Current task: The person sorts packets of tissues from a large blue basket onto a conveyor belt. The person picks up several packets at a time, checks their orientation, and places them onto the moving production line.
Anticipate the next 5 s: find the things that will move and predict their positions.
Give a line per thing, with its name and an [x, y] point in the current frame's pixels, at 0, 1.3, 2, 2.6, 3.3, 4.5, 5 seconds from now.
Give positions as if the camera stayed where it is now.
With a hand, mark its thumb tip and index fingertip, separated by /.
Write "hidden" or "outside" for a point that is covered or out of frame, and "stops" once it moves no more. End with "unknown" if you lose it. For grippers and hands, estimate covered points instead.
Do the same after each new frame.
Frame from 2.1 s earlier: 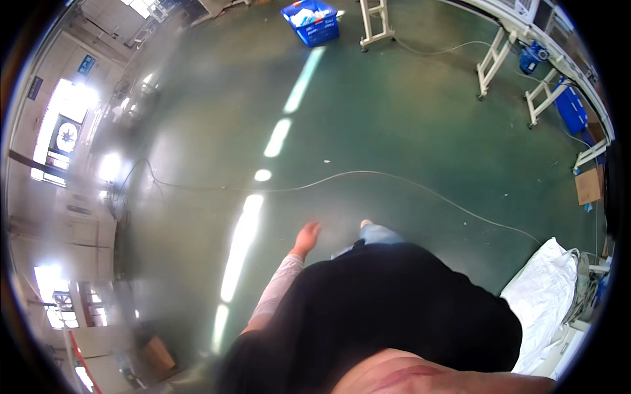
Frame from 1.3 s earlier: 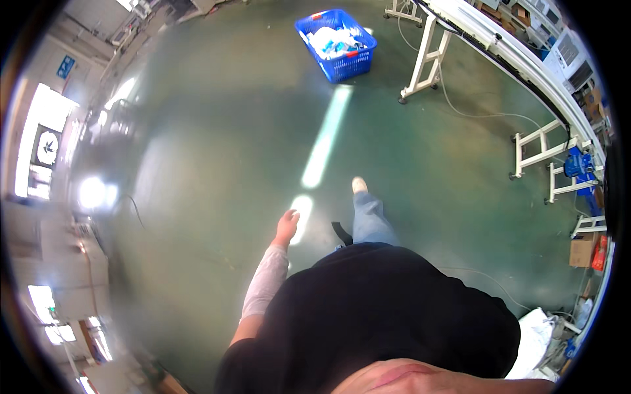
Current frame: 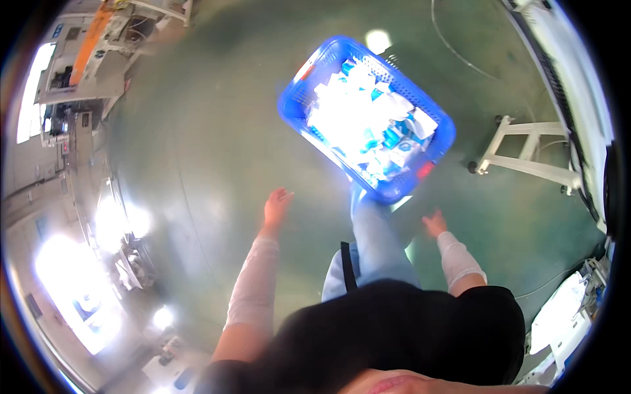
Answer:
large blue plastic basket: [367, 119] [224, 161] [149, 233] [131, 245] [126, 266] [132, 263] [132, 263]
bunch of loose white tissues: hidden hidden [150, 241] [131, 249] [127, 269] [133, 267] [134, 280]
left hand: [292, 194]/[284, 189] [216, 239]/[222, 235] [161, 281]/[164, 277] [135, 284]/[137, 281] [141, 292]/[142, 290] [136, 272]/[132, 268] [135, 283]/[135, 281]
right hand: [423, 216]/[435, 206] [341, 94]/[349, 81] [156, 164]/[157, 163] [135, 194]/[136, 193] [109, 229]/[110, 228] [133, 257]/[131, 257] [123, 263]/[124, 262]

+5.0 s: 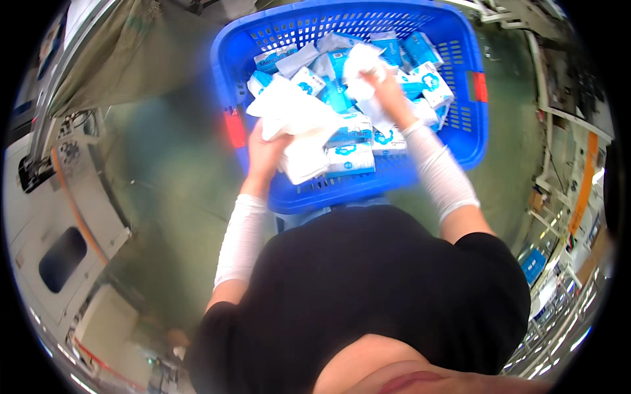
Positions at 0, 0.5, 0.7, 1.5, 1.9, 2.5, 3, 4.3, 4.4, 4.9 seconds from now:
bunch of loose white tissues: [296, 123] [316, 152] [277, 135] [215, 99] [245, 89] [275, 106] [254, 95] hidden hidden hidden
torn blue and clear wrapper: hidden hidden hidden [232, 133] [262, 114] [323, 124] [273, 108] stops
left hand: [289, 137]/[283, 118] [311, 169]/[311, 147] [271, 150]/[276, 134] [214, 101]/[234, 90] [245, 83]/[263, 81] [292, 105]/[295, 98] [245, 109]/[271, 94] unknown
right hand: [359, 75]/[357, 65] [324, 153]/[322, 138] [349, 127]/[346, 117] [247, 155]/[254, 138] [254, 134]/[272, 121] [356, 148]/[364, 143] [359, 97]/[372, 90] outside [328, 33]/[362, 48] [228, 28]/[258, 12]

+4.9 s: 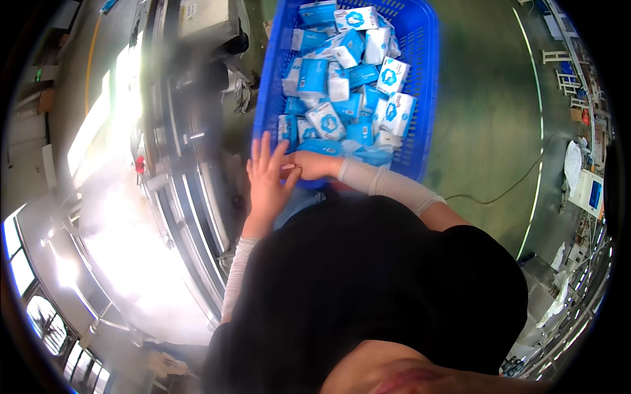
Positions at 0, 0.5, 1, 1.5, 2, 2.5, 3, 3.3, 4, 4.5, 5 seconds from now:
blue and white tissue packet: [338, 83] [347, 77] [331, 145] [301, 179] [312, 176] [322, 204] [320, 221] [331, 222] [329, 171] [331, 171] [385, 217]
left hand: [292, 172]/[284, 144] [318, 170]/[313, 146] [308, 128]/[293, 88] [245, 133]/[287, 134] [273, 125]/[310, 122] [287, 134]/[317, 122] [307, 194]/[253, 115] [312, 194]/[270, 122] [283, 107]/[297, 108] [306, 124]/[323, 124] [345, 168]/[351, 132]
right hand: [288, 182]/[273, 156] [344, 75]/[351, 67] [369, 140]/[382, 74] [377, 101]/[337, 121] [368, 122]/[350, 119] [364, 167]/[346, 139] [355, 186]/[367, 135] [360, 191]/[371, 132] [341, 172]/[325, 118] [352, 160]/[335, 143] [370, 93]/[369, 91]

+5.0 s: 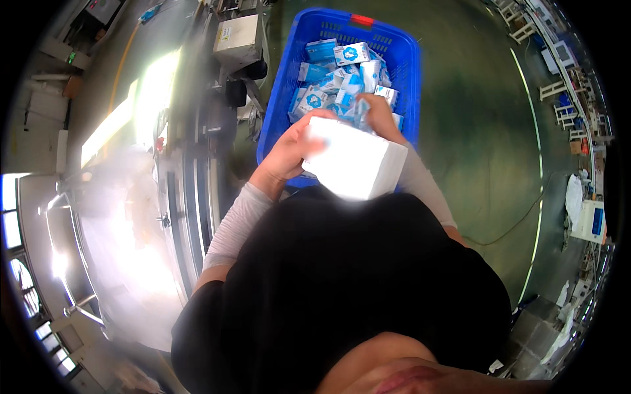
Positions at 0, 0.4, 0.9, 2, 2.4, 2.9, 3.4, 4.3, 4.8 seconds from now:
blue and white tissue packet: [353, 158] [349, 134] [392, 151] [203, 130] [176, 189] hidden hidden hidden hidden
blue and white tissue packet: [313, 101] [313, 101] [313, 101] [313, 101] [313, 101] [306, 99] [326, 120] [333, 133] [347, 140]
left hand: [325, 144]/[332, 118] [331, 133]/[334, 116] [328, 101]/[312, 73] [187, 152]/[193, 145] [173, 202]/[180, 200] [196, 169]/[191, 163] [298, 108]/[310, 111] [298, 113]/[306, 120] [343, 163]/[334, 114]
right hand: [354, 101]/[354, 102] [384, 141]/[373, 106] [420, 162]/[402, 135] [325, 94]/[317, 94] [334, 111]/[341, 107] [305, 112]/[316, 103] [332, 123]/[337, 97] [340, 139]/[334, 115] [352, 96]/[351, 103]

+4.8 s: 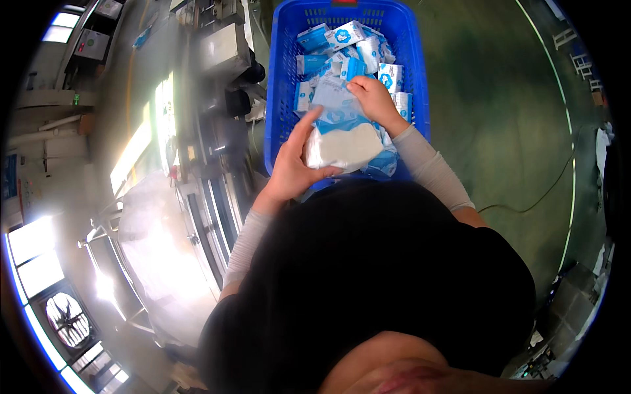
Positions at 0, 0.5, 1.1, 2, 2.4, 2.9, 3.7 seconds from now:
blue and white tissue packet: [343, 141] [318, 127] [384, 124] [196, 210] hidden hidden hidden
blue and white tissue packet: [401, 106] [401, 106] [401, 106] [401, 106] [399, 123] [300, 115] [342, 153]
left hand: [342, 167]/[322, 116] [301, 157]/[284, 117] [302, 99]/[288, 83] [197, 224]/[203, 220] [192, 220]/[188, 219] [255, 112]/[269, 103] [338, 154]/[319, 122]
right hand: [347, 86]/[348, 92] [370, 116]/[361, 73] [420, 115]/[397, 101] [370, 97]/[374, 88] [399, 116]/[402, 97] [365, 95]/[358, 61] [346, 121]/[346, 116]

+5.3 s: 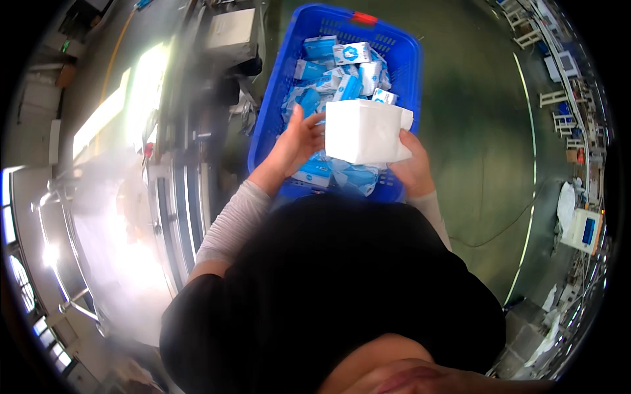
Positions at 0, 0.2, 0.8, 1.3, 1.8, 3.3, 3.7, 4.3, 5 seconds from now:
blue and white tissue packet: [366, 131] [316, 124] [149, 221] hidden hidden hidden hidden hidden hidden
blue and white tissue packet: hidden hidden [346, 160] [349, 139] [366, 144] [299, 124] [333, 142] [354, 157] [390, 153]
left hand: [312, 115]/[320, 106] [291, 130]/[291, 112] [152, 236]/[157, 232] [163, 226]/[161, 229] [338, 141]/[332, 103] [243, 111]/[262, 101] [276, 112]/[287, 115] [317, 127]/[318, 123] [352, 187]/[327, 112]
right hand: [401, 131]/[383, 119] [365, 112]/[348, 104] [346, 163]/[356, 153] [358, 134]/[361, 127] [416, 123]/[375, 123] [486, 141]/[471, 128] [453, 116]/[439, 129] [352, 147]/[348, 130] [372, 135]/[376, 124]

